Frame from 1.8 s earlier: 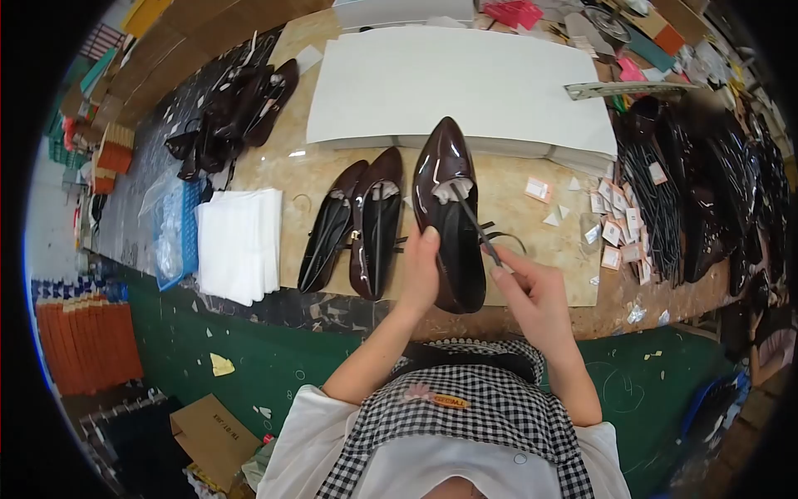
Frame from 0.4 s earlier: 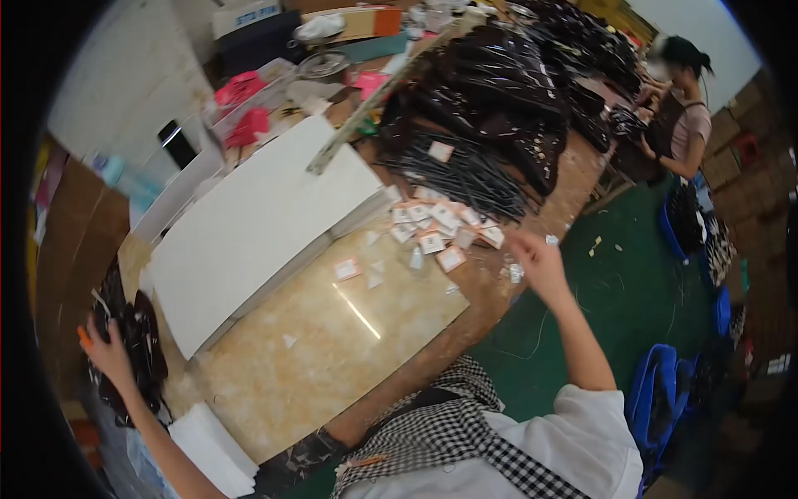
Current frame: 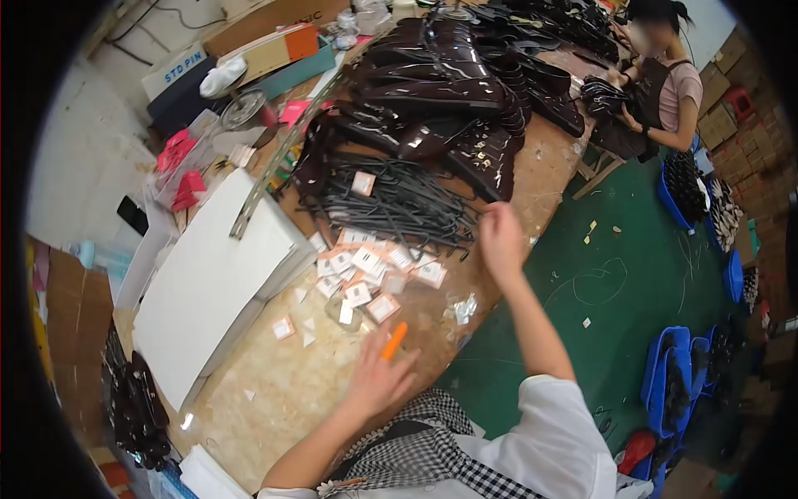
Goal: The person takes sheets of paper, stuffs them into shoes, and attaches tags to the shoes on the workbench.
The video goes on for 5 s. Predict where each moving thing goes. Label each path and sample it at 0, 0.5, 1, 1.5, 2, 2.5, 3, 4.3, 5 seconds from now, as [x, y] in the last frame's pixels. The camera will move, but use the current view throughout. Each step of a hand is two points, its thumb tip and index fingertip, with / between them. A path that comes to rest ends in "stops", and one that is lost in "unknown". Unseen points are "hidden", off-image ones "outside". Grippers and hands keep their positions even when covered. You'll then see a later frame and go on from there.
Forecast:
glossy burgundy pointed shoe with strap: hidden hidden hidden hidden [245, 388] [268, 450] [250, 434] stops
glossy burgundy pointed shoe with strap: hidden hidden hidden hidden [258, 369] [254, 431] [255, 413] stops
glossy burgundy pointed shoe with strap: [555, 104] [555, 104] [552, 112] [567, 163] [274, 358] [242, 399] [273, 400] [299, 390] [307, 385]
left hand: [410, 377]/[413, 351] [466, 364]/[471, 339] [458, 361]/[473, 336] [462, 361]/[473, 335] [264, 418]/[286, 393] [246, 455]/[248, 445] [304, 449]/[291, 437] [294, 415]/[278, 405] [276, 411]/[280, 412]
right hand: [490, 216]/[491, 209] [555, 131]/[571, 105] [547, 123]/[560, 104] [577, 177]/[588, 159] [300, 450]/[270, 414] [268, 442]/[252, 427] [302, 288]/[301, 280] [288, 397]/[287, 394] [300, 414]/[298, 408]

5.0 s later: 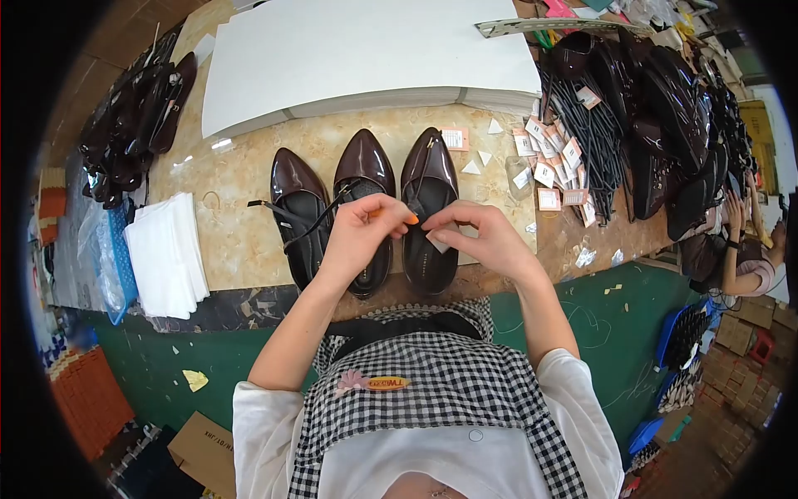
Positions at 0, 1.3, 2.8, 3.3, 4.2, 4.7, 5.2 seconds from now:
glossy burgundy pointed shoe with strap: [364, 200] [364, 200] [364, 200] [364, 200] [364, 200] [357, 215] [359, 216]
white and orange hang tag: [439, 241] [426, 223] [429, 206] stops
left hand: [402, 213]/[406, 217] [410, 218]/[409, 218] [380, 283]/[381, 271] [400, 257]/[400, 235] [346, 242]/[337, 233] [335, 238]/[328, 222] [335, 235]/[329, 219]
right hand: [435, 235]/[431, 227] [430, 215]/[425, 209] [550, 123]/[559, 124] [531, 171]/[516, 154] [364, 227]/[357, 215] [350, 197]/[347, 192] [350, 200]/[350, 197]

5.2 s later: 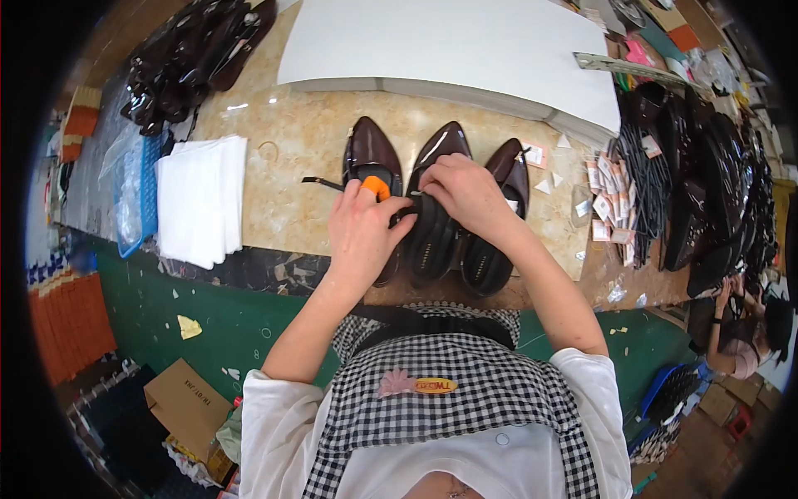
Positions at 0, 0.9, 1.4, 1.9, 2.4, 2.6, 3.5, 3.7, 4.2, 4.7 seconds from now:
glossy burgundy pointed shoe with strap: [372, 175] [372, 175] [372, 175] [372, 175] [372, 175] [372, 175] [372, 175] [362, 201] [368, 203] [374, 203]
white and orange hang tag: hidden [463, 238] [449, 224] [448, 215] [448, 209] [441, 197] [447, 189] stops
left hand: [408, 218]/[406, 201] [406, 211]/[401, 209] [422, 201]/[427, 188] [427, 208]/[427, 199] [429, 209]/[431, 192] [430, 210]/[439, 189] [359, 226]/[354, 211] [343, 225]/[337, 205] [340, 215]/[334, 200] [343, 211]/[337, 203]
right hand: [431, 187]/[431, 184] [438, 212]/[435, 195] [447, 213]/[444, 202] [448, 201]/[448, 199] [519, 176]/[516, 164] [579, 158]/[578, 145] [378, 238]/[377, 234] [369, 202]/[368, 198] [360, 186]/[362, 187] [360, 198]/[360, 193]

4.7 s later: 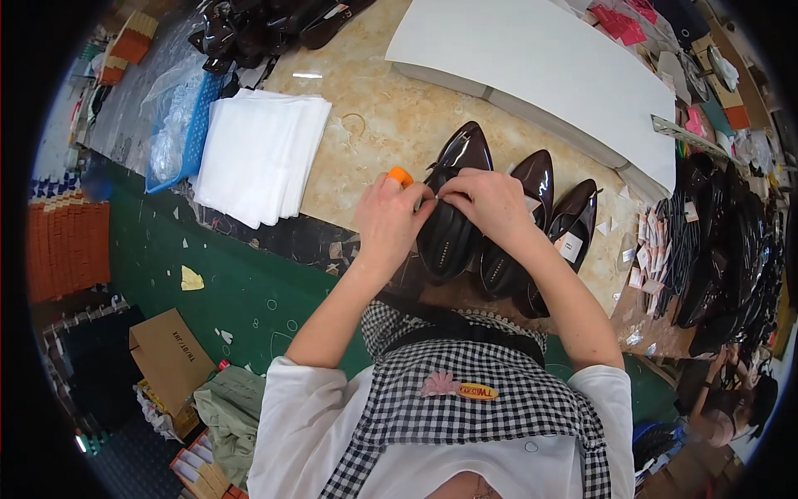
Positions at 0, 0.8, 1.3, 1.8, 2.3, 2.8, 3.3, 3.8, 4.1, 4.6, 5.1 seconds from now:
glossy burgundy pointed shoe with strap: [564, 246] [564, 246] [564, 246] [564, 246] [573, 239] [606, 269] [606, 269] [568, 235] [579, 229] [569, 232] [569, 232]
white stuffing paper sheet: [542, 70] [542, 70] [542, 70] [542, 70] [542, 70] [570, 143] [571, 255] [562, 223] [570, 218] [578, 213] [578, 213]
white paper scrap: hidden hidden hidden hidden hidden hidden hidden hidden hidden [550, 6] outside
left hand: [430, 206]/[426, 196] [441, 202]/[444, 195] [443, 211]/[444, 202] [446, 211]/[448, 202] [531, 160]/[531, 139] [619, 231]/[613, 216] [605, 216]/[604, 203] [566, 315]/[565, 268] [590, 275]/[586, 225] [452, 30]/[419, 9] outside
right hand: [453, 198]/[453, 193] [462, 212]/[459, 205] [460, 210]/[464, 204] [460, 211]/[465, 209] [587, 236]/[602, 213] [650, 273]/[650, 242] [603, 275]/[628, 240] [574, 232]/[585, 203] [602, 208]/[611, 182] [627, 38]/[625, 36] [530, 9]/[540, 8]

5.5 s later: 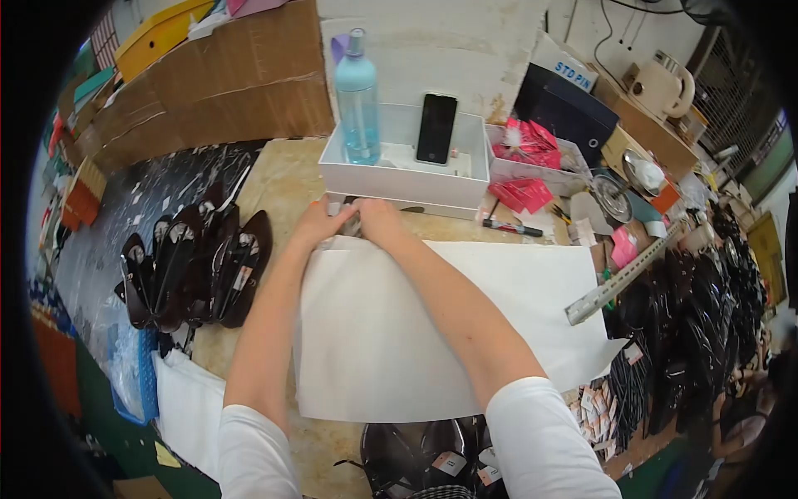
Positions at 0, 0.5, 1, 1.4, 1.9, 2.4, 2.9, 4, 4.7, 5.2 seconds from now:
white stuffing paper sheet: [430, 327] [430, 327] [430, 327] [430, 327] [430, 327] [430, 327] [430, 327] [451, 301] [449, 485] [440, 449]
white paper scrap: [337, 210] [370, 224] [374, 225] [379, 223] [438, 208] hidden hidden hidden hidden hidden
white paper scrap: [353, 226] [389, 224] [389, 225] [389, 224] [449, 230] hidden hidden hidden hidden hidden
white paper scrap: hidden hidden [534, 225] [531, 222] [507, 211] hidden hidden hidden hidden hidden
black marker pen: [512, 227] [505, 227] [573, 148] [579, 154] hidden hidden hidden hidden hidden hidden
left hand: [354, 210]/[329, 203] [361, 240]/[358, 222] [368, 223]/[362, 211] [384, 236]/[372, 213] [445, 195]/[454, 205] [192, 415]/[199, 402] outside [460, 335]/[462, 305] outside/[438, 486] outside
right hand: [362, 219]/[358, 212] [513, 228]/[514, 219] [578, 150]/[584, 145] [539, 224]/[548, 217] [521, 226]/[515, 222] [557, 414]/[549, 395] [616, 451]/[609, 443] outside outside [454, 479]/[454, 460]

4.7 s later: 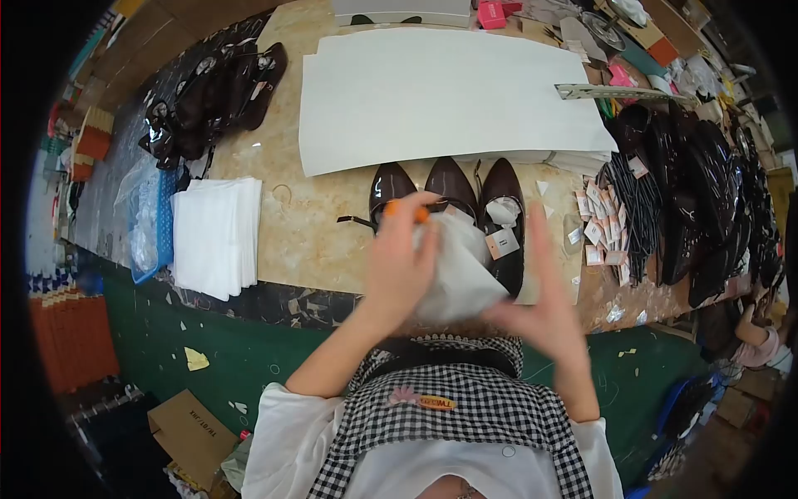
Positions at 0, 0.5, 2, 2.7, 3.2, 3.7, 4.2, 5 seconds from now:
glossy burgundy pointed shoe with strap: [451, 206] [448, 234] stops
white stuffing paper sheet: [453, 268] [444, 240] hidden [451, 211] stops
white stuffing paper sheet: [449, 97] [449, 97] [445, 163] [462, 11] [435, 80] [417, 72] stops
glossy burgundy pointed shoe: [633, 131] [633, 131] [633, 131] [644, 136] [670, 227] hidden hidden hidden
yellow- and green-handled scissors bunch: [607, 110] [607, 110] [607, 110] [607, 110] [607, 110] [606, 101] [668, 95] [505, 38]
left hand: [438, 229]/[430, 200] [482, 326]/[462, 281] [434, 269]/[430, 239] outside [417, 124]/[417, 86] [395, 127]/[395, 86] [396, 129]/[395, 90] [399, 131]/[393, 94]
right hand: [478, 295]/[496, 238] [456, 244]/[455, 217] [554, 213]/[560, 182] [621, 136]/[637, 114] [674, 278]/[678, 265] [601, 108]/[615, 108] [683, 117]/[685, 106] [554, 36]/[555, 36]

